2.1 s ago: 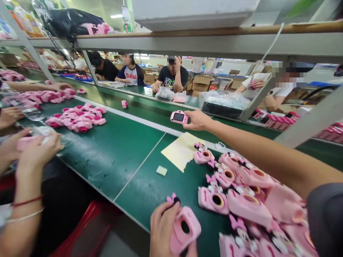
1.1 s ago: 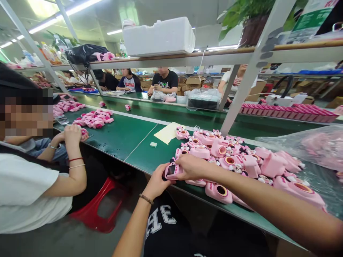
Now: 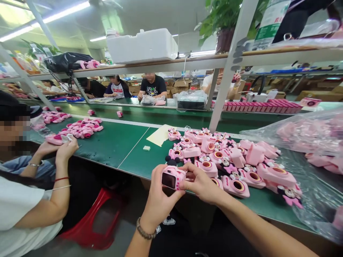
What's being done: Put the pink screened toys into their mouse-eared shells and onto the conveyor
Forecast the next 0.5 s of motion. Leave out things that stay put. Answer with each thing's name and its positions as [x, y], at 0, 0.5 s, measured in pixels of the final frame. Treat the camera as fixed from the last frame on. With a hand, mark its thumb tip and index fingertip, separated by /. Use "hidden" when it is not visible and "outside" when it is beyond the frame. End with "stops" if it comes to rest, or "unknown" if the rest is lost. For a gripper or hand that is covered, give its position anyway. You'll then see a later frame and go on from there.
pink toy camera with screen: [171, 181] [196, 174]
pink mouse-eared shell: [175, 171] [197, 164]
left hand: [181, 189]/[167, 167] [194, 182]/[191, 159]
right hand: [178, 185]/[179, 174] [208, 170]/[199, 161]

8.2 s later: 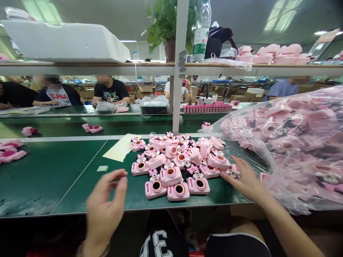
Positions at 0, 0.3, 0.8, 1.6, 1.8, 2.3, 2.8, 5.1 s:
pink mouse-eared shell: [219, 161] [219, 161] [220, 161] [205, 138] [215, 140] hidden hidden hidden
pink mouse-eared shell: hidden hidden hidden [195, 138] [195, 138] [195, 138] [180, 128] hidden
left hand: [129, 181]/[125, 173] [148, 184]/[145, 174] [154, 188]/[150, 176] [153, 188]/[150, 178] [153, 188]/[150, 178] [153, 187]/[150, 177] [151, 190]/[149, 178] unknown
right hand: [225, 171]/[231, 157] [221, 170]/[224, 158] [225, 164]/[224, 155] [200, 142]/[200, 131] [207, 153]/[206, 145] [202, 133]/[202, 131] [183, 132]/[184, 124] [124, 133]/[122, 128]

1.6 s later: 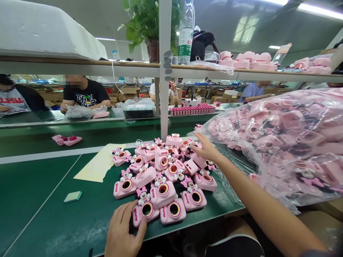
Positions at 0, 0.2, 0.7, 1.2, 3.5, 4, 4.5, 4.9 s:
pink toy camera with screen: [73, 141] [73, 141] [73, 141] [73, 141] [73, 141] [75, 141] [82, 141] [97, 140]
pink mouse-eared shell: [146, 212] [145, 212] [146, 212] [145, 213] hidden hidden [102, 205] [78, 215]
pink mouse-eared shell: [196, 145] [207, 146] hidden hidden hidden hidden hidden hidden
pink mouse-eared shell: [185, 144] [185, 144] [185, 144] [170, 135] hidden hidden hidden hidden
right hand: [191, 149]/[191, 137] [199, 161]/[198, 152] [194, 140]/[193, 137] [173, 140]/[173, 131] [103, 145]/[100, 140] [84, 149]/[83, 146] [100, 142]/[98, 140] [124, 146]/[120, 134]

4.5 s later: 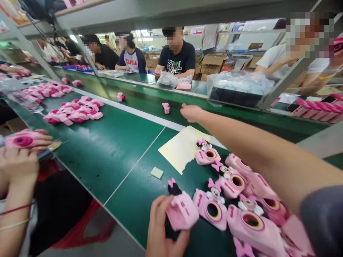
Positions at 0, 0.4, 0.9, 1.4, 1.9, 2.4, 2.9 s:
pink toy camera with screen: [191, 123] outside hidden hidden hidden hidden hidden
pink mouse-eared shell: [182, 211] [175, 243] hidden hidden hidden hidden hidden
left hand: [178, 228]/[169, 204] outside/[163, 218] unknown
right hand: [185, 121]/[183, 117] [321, 202]/[312, 159] unknown

